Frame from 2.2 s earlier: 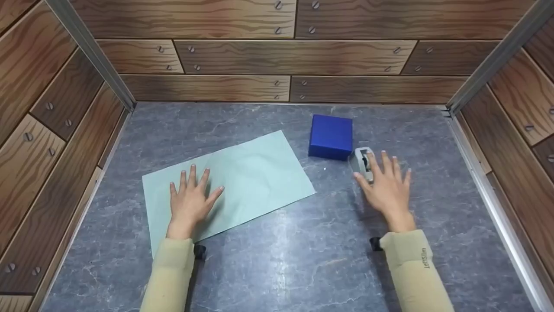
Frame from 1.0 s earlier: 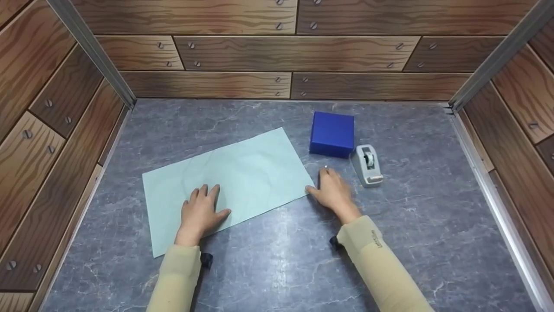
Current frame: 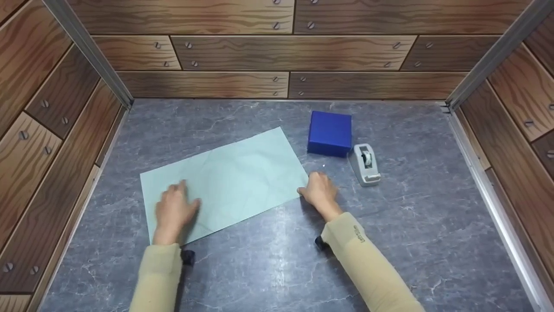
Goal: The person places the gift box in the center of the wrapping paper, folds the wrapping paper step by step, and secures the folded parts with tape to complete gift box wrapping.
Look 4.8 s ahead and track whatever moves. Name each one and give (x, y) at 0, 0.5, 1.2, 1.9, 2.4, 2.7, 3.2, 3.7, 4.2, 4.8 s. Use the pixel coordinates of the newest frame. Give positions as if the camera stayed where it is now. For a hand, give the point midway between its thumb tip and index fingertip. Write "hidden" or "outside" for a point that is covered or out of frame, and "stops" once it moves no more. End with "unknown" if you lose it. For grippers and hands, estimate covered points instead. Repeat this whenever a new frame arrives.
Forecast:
light green and blue wrapping paper: (227, 185) (227, 185) (226, 184) (226, 187) (232, 190) (236, 193) (239, 195) (238, 195) (236, 196) (245, 201)
left hand: (203, 193) (168, 203) (168, 202) (159, 188) (168, 190) (168, 191) (171, 190) (170, 191) (169, 191) (176, 190)
right hand: (311, 189) (311, 190) (311, 186) (312, 184) (319, 185) (326, 193) (334, 208) (319, 182) (315, 186) (330, 190)

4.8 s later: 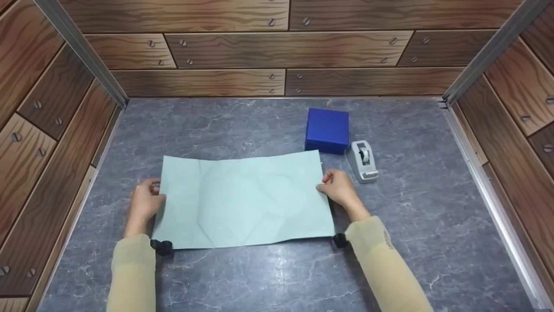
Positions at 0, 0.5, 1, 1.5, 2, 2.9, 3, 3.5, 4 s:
light green and blue wrapping paper: (243, 200) (266, 202) (278, 201) (279, 199) (276, 199) stops
left hand: (173, 190) (198, 187) (208, 186) (217, 188) (228, 200) unknown
right hand: (328, 187) (346, 192) (357, 194) (357, 192) (339, 196) (337, 196) (337, 196) (340, 185) (347, 162)

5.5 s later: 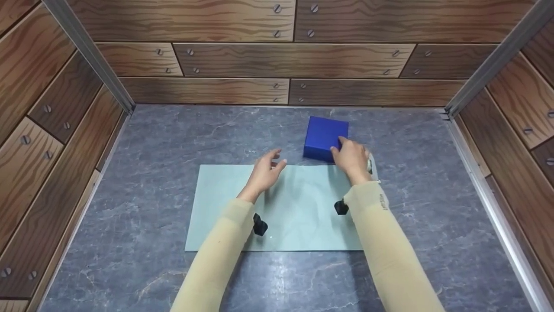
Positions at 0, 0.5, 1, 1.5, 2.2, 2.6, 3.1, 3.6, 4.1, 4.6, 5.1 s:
blue gift box: (326, 139) (315, 141) (311, 142) (308, 143) (299, 142) (293, 151) (288, 165) (283, 180) (281, 182) (281, 175) (278, 175)
left hand: (292, 158) (296, 155) (299, 151) (297, 150) (287, 151) (282, 161) (276, 175) (270, 189) (269, 189) (270, 181) (268, 180)
right hand: (342, 146) (332, 146) (329, 147) (327, 147) (320, 149) (316, 158) (310, 174) (304, 186) (309, 186) (309, 179) (306, 179)

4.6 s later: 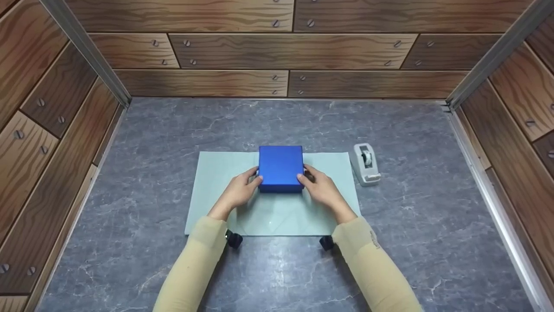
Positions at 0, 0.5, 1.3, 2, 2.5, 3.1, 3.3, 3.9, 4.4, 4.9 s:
light green and blue wrapping paper: (274, 193) (273, 190) (273, 190) (273, 190) (273, 190) (275, 182) stops
blue gift box: (280, 169) (277, 169) (274, 181) (273, 181) (273, 181) (275, 173) stops
left hand: (269, 174) (267, 174) (263, 187) (263, 187) (256, 189) (255, 189) (255, 187) (262, 175) stops
right hand: (309, 173) (305, 173) (302, 186) (301, 186) (314, 191) (319, 186) (319, 185) (305, 178) stops

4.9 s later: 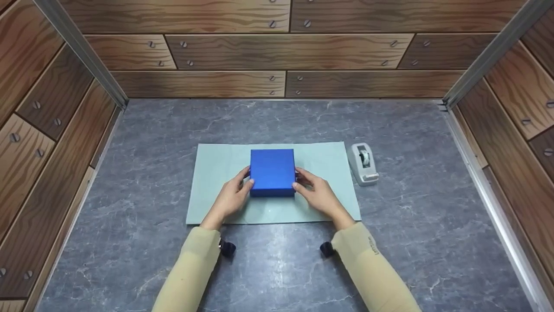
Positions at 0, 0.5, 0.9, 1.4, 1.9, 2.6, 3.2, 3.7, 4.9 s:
right hand: (302, 179) (303, 179) (317, 180) (343, 184) (362, 195) (359, 202) (361, 193) (355, 193) (309, 193)

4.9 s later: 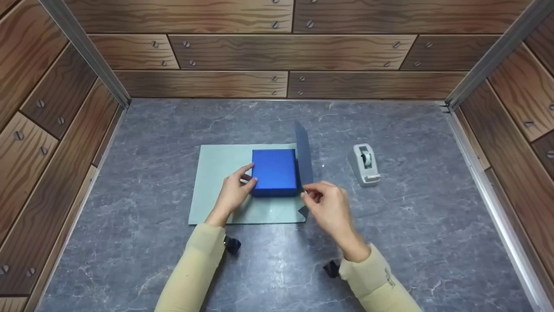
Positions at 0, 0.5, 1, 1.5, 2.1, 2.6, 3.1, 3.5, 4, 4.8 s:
light green and blue wrapping paper: (268, 182) (265, 182) (265, 182) (265, 182) (266, 183) (265, 183) (265, 182) (264, 182) (274, 182) (283, 183)
blue gift box: (274, 172) (274, 172) (274, 172) (274, 172) (274, 172) (274, 172) (274, 172) (257, 170) (264, 169) (272, 170)
left hand: (265, 175) (265, 173) (268, 173) (269, 176) (268, 176) (268, 176) (267, 176) (265, 173) (275, 174) (283, 175)
right hand: (310, 193) (287, 198) (273, 208) (273, 209) (266, 221) (287, 195) (300, 176) (296, 177) (305, 177) (315, 173)

